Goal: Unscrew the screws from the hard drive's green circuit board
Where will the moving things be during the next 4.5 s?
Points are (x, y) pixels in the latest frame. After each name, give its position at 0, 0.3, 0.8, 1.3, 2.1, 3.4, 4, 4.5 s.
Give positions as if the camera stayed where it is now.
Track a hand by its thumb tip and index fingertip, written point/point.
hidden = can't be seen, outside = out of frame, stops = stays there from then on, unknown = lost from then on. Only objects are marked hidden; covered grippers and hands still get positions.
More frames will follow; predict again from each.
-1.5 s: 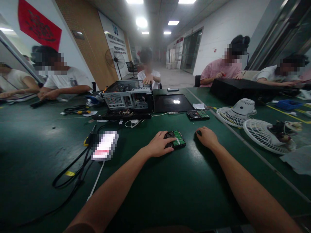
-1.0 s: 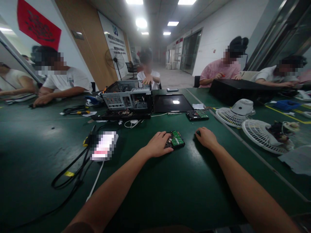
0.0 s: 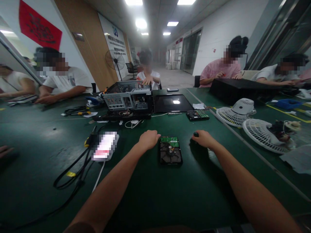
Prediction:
hard drive with green circuit board: (170, 150) (171, 151) (174, 151) (181, 148) (181, 148) (180, 144) stops
green-handled screwdriver: (196, 135) (192, 135) (188, 137) (186, 139) (187, 140) (193, 126) (191, 127) (190, 128)
left hand: (160, 135)/(156, 138) (157, 144)/(158, 138) (163, 156)/(168, 131) (177, 159)/(176, 135) (177, 158)/(176, 140) (175, 151)/(174, 138) stops
right hand: (192, 136)/(194, 138) (187, 139)/(187, 141) (182, 140)/(182, 142) (183, 140)/(183, 139) (184, 141)/(182, 141) (188, 126)/(190, 124) (187, 127)/(188, 125) (186, 128)/(187, 125)

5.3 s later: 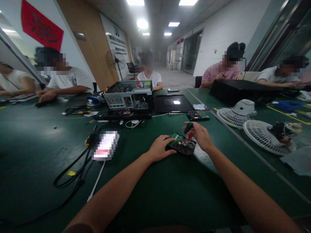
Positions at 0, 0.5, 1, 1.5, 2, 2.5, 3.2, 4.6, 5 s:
left hand: (176, 152)/(175, 139) (176, 152)/(175, 139) (177, 151)/(175, 139) (169, 139)/(172, 137) stops

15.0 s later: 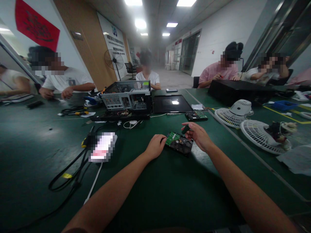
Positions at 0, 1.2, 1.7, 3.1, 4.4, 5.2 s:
right hand: (188, 124)/(183, 124) (190, 125)/(186, 128) (188, 125)/(184, 126) (189, 125)/(182, 129) (183, 130)/(183, 124) (184, 130)/(191, 118)

